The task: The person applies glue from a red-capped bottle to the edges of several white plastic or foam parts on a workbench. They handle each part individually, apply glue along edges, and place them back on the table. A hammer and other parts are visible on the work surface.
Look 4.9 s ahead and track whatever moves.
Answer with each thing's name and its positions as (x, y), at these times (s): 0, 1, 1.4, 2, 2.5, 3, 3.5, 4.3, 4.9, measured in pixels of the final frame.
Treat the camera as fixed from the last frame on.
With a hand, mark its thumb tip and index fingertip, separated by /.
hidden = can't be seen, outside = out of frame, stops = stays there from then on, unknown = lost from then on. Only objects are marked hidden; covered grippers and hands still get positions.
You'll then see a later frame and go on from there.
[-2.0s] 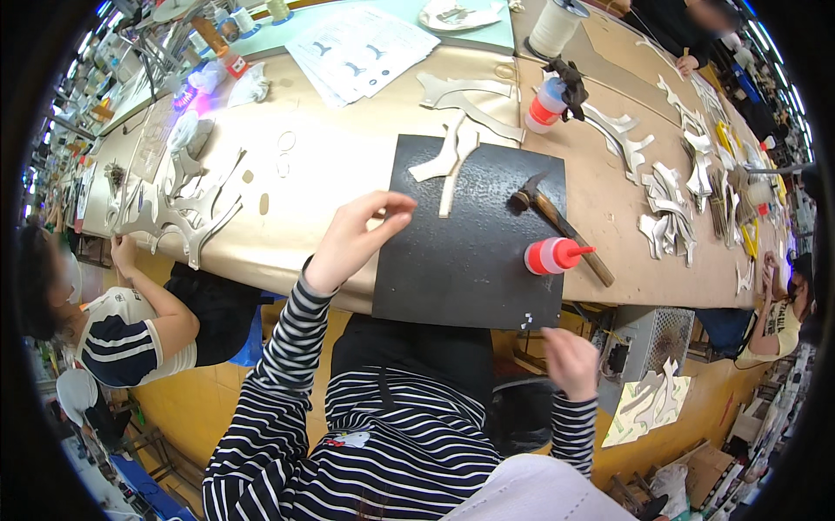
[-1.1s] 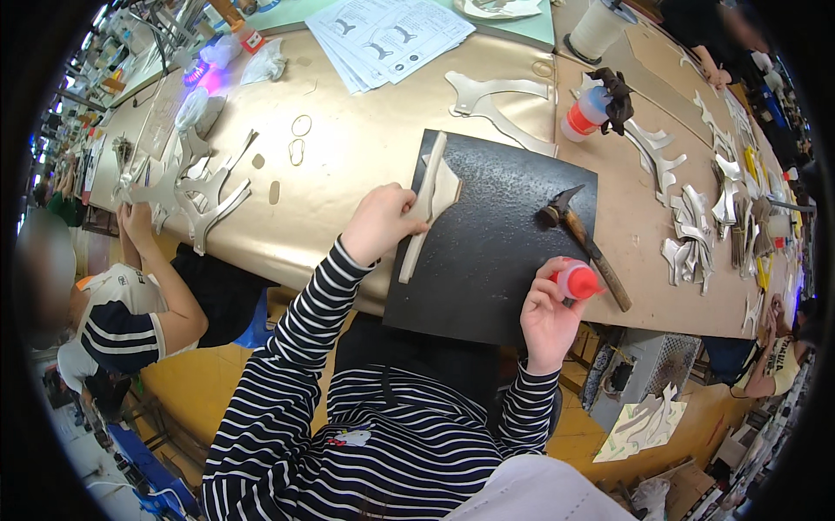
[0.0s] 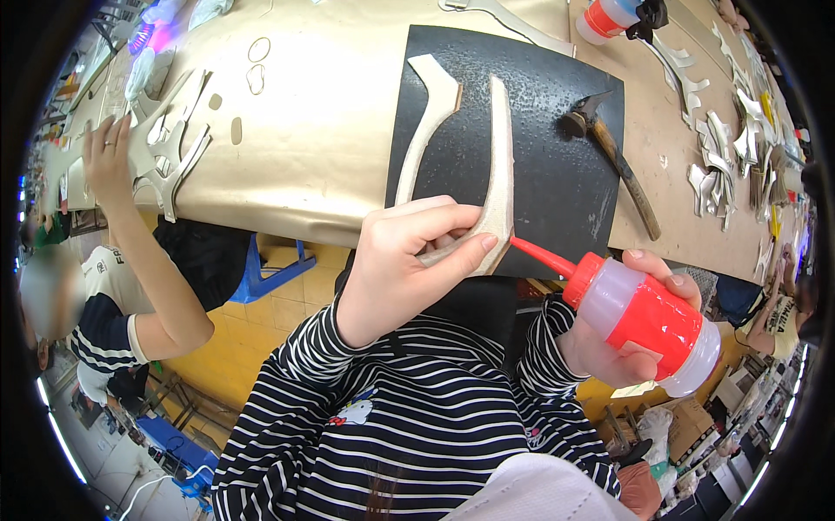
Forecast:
red-capped glue bottle: (639, 319) (629, 330) (615, 337) (616, 339) (663, 309) (619, 340) (624, 349) (586, 257) (613, 313)
curved white part: (494, 227) (493, 223) (489, 222) (489, 220) (454, 180) (463, 207) (460, 206) (435, 183) (441, 152)
left hand: (484, 239)/(478, 224) (482, 237)/(473, 222) (481, 234)/(469, 220) (479, 235)/(469, 219) (444, 195)/(432, 160) (464, 231)/(466, 197) (464, 229)/(465, 193) (440, 196)/(434, 174) (430, 168)/(439, 143)
right hand: (634, 414)/(675, 279) (608, 412)/(661, 287) (578, 410)/(639, 295) (574, 412)/(639, 298) (696, 377)/(696, 279) (590, 434)/(659, 307) (597, 438)/(671, 316) (636, 239)/(571, 222) (638, 308)/(607, 275)

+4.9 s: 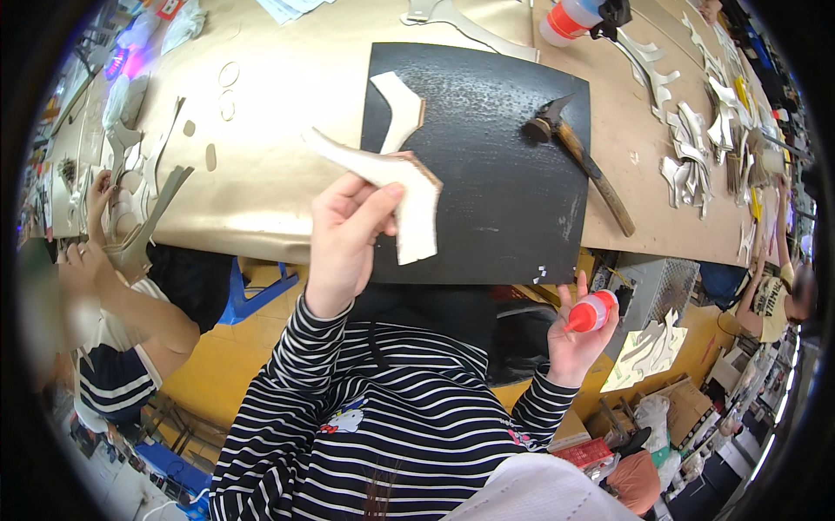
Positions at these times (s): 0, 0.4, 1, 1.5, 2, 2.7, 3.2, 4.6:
red-capped glue bottle: (592, 311) (619, 329) (573, 401) (571, 406) (572, 398) (571, 399) (657, 323) (647, 327)
curved white part: (402, 173) (424, 204) (437, 245) (441, 254) (453, 262) (457, 268) (328, 160) (309, 162)
left hand: (393, 188)/(402, 162) (424, 219)/(427, 175) (440, 270)/(450, 244) (445, 278)/(450, 247) (452, 281)/(459, 251) (455, 288)/(460, 254) (330, 164)/(330, 149) (479, 330)/(502, 302)
right hand: (617, 304)/(584, 275) (655, 337)/(636, 293) (528, 437)/(619, 354) (505, 436)/(617, 366) (504, 432)/(620, 359) (501, 432)/(618, 355) (687, 354)/(682, 283) (675, 366)/(679, 294)

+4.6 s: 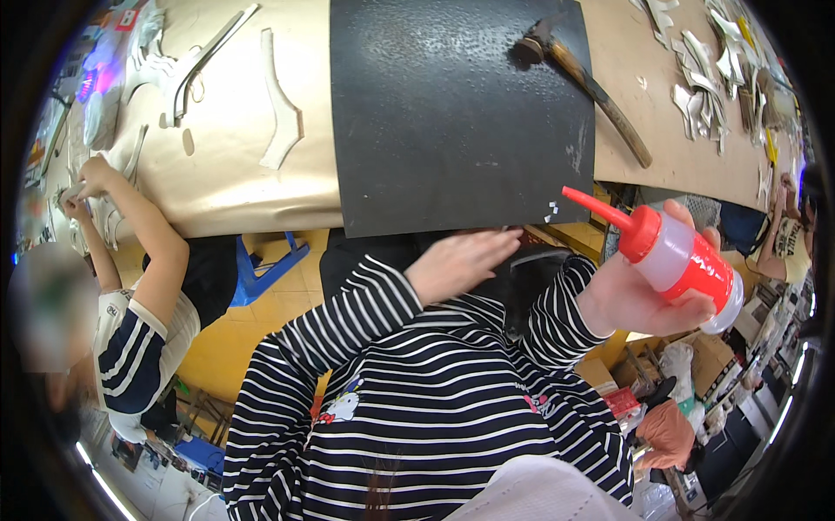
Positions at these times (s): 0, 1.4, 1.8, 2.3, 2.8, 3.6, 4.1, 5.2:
red-capped glue bottle: (680, 266) (650, 78) (638, 75) (638, 75) (638, 75) (638, 75) (638, 75) (635, 147)
left hand: (492, 278)/(514, 246) (573, 177)/(588, 171) (555, 201)/(579, 175) (466, 183)/(480, 164) (378, 174)/(389, 146) (559, 206)/(583, 181) (561, 247)/(587, 211) (383, 147)/(395, 123)
right hand: (710, 315)/(709, 230) (633, 94)/(622, 65) (573, 213)/(566, 207) (456, 180)/(459, 184) (470, 182)/(472, 185) (503, 170)/(504, 168) (565, 260)/(560, 253) (616, 168)/(659, 130)

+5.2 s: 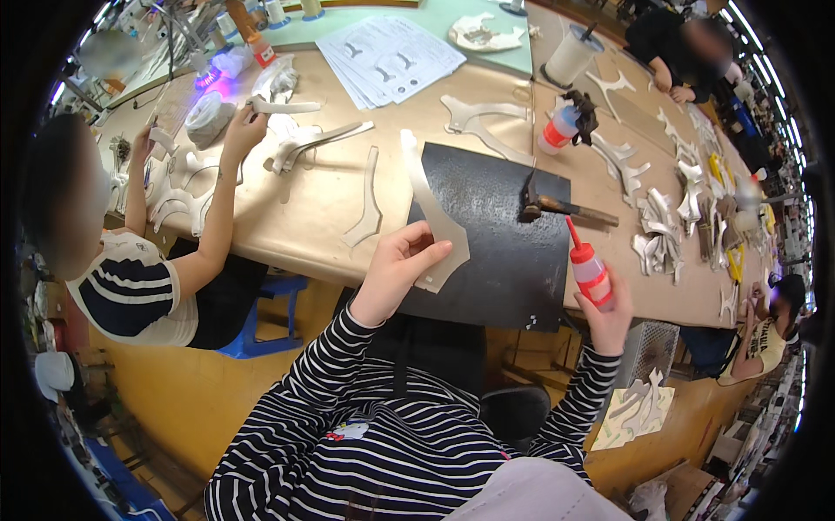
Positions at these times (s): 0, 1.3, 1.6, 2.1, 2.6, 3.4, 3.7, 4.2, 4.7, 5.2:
red-capped glue bottle: (592, 276) (586, 299) (578, 290) (572, 292) (584, 308) (565, 294) (554, 287) (554, 287) (580, 296) (538, 297)
curved white part: (446, 234) (470, 269) (473, 269) (473, 269) (468, 269) (468, 266) (468, 263) (467, 261) (440, 243) (448, 251)
left hand: (447, 247)/(454, 238) (456, 282)/(465, 252) (461, 284)/(471, 257) (454, 292)/(442, 220) (453, 286)/(433, 219) (456, 278)/(433, 217) (455, 280)/(442, 219) (452, 279)/(438, 222) (428, 247)/(436, 238) (444, 268)/(434, 243)
right hand: (580, 294)/(612, 264) (617, 357)/(634, 271) (607, 360)/(626, 271) (587, 364)/(624, 289) (602, 377)/(631, 307) (581, 375)/(603, 286) (562, 373)/(590, 275) (563, 372)/(588, 278) (614, 369)/(624, 268) (530, 365)/(562, 288)

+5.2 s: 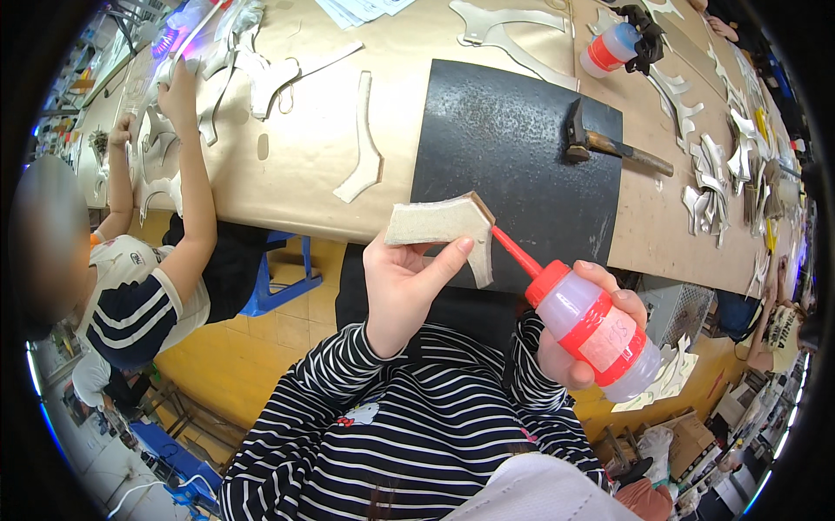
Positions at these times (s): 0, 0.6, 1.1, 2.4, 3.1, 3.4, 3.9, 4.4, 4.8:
red-capped glue bottle: (592, 330) (593, 337) (598, 344) (604, 355) (594, 355) (594, 351) (602, 357) (651, 247) (598, 211)
curved white part: (470, 220) (475, 235) (478, 241) (488, 245) (469, 227) (475, 237) (487, 246) (361, 173) (360, 147)
left hand: (465, 245)/(450, 209) (473, 254)/(467, 225) (473, 262)/(467, 234) (480, 264)/(484, 226) (458, 251)/(457, 212) (468, 260)/(469, 224) (478, 269)/(481, 232) (355, 191)/(358, 184) (361, 142)/(358, 140)
right hand: (565, 392)/(619, 292) (563, 398)/(623, 298) (568, 406)/(629, 303) (570, 424)/(645, 318) (568, 416)/(625, 309) (550, 406)/(619, 309) (568, 423)/(642, 313) (666, 242)/(641, 205) (606, 206)/(581, 178)

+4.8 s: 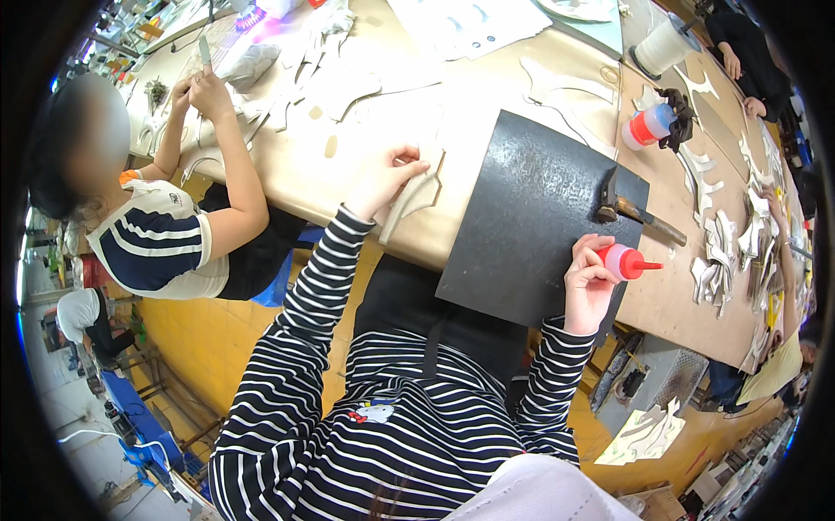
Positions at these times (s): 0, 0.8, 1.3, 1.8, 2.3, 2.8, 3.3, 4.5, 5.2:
curved white part: (432, 182) (435, 157) (509, 256) (531, 298) (565, 325) (633, 348) (718, 345) (693, 347) (693, 347)
curved white part: (423, 169) (436, 142) (501, 273) (516, 311) (550, 335) (630, 351) (717, 348) (697, 349) (697, 349)
left hand: (425, 165)/(422, 163) (438, 160)/(430, 151) (494, 280)/(514, 261) (529, 323)/(539, 305) (565, 335)/(579, 331) (559, 312)/(556, 332) (493, 309)/(497, 318) (469, 305)/(473, 311) (468, 304)/(472, 309)
right hand: (624, 261)/(606, 234) (574, 293)/(540, 283) (534, 281)/(527, 256) (553, 344)/(595, 256) (589, 349)/(589, 327) (628, 362)/(635, 358) (704, 357)/(702, 348) (691, 337)/(690, 317) (659, 361)/(651, 349)

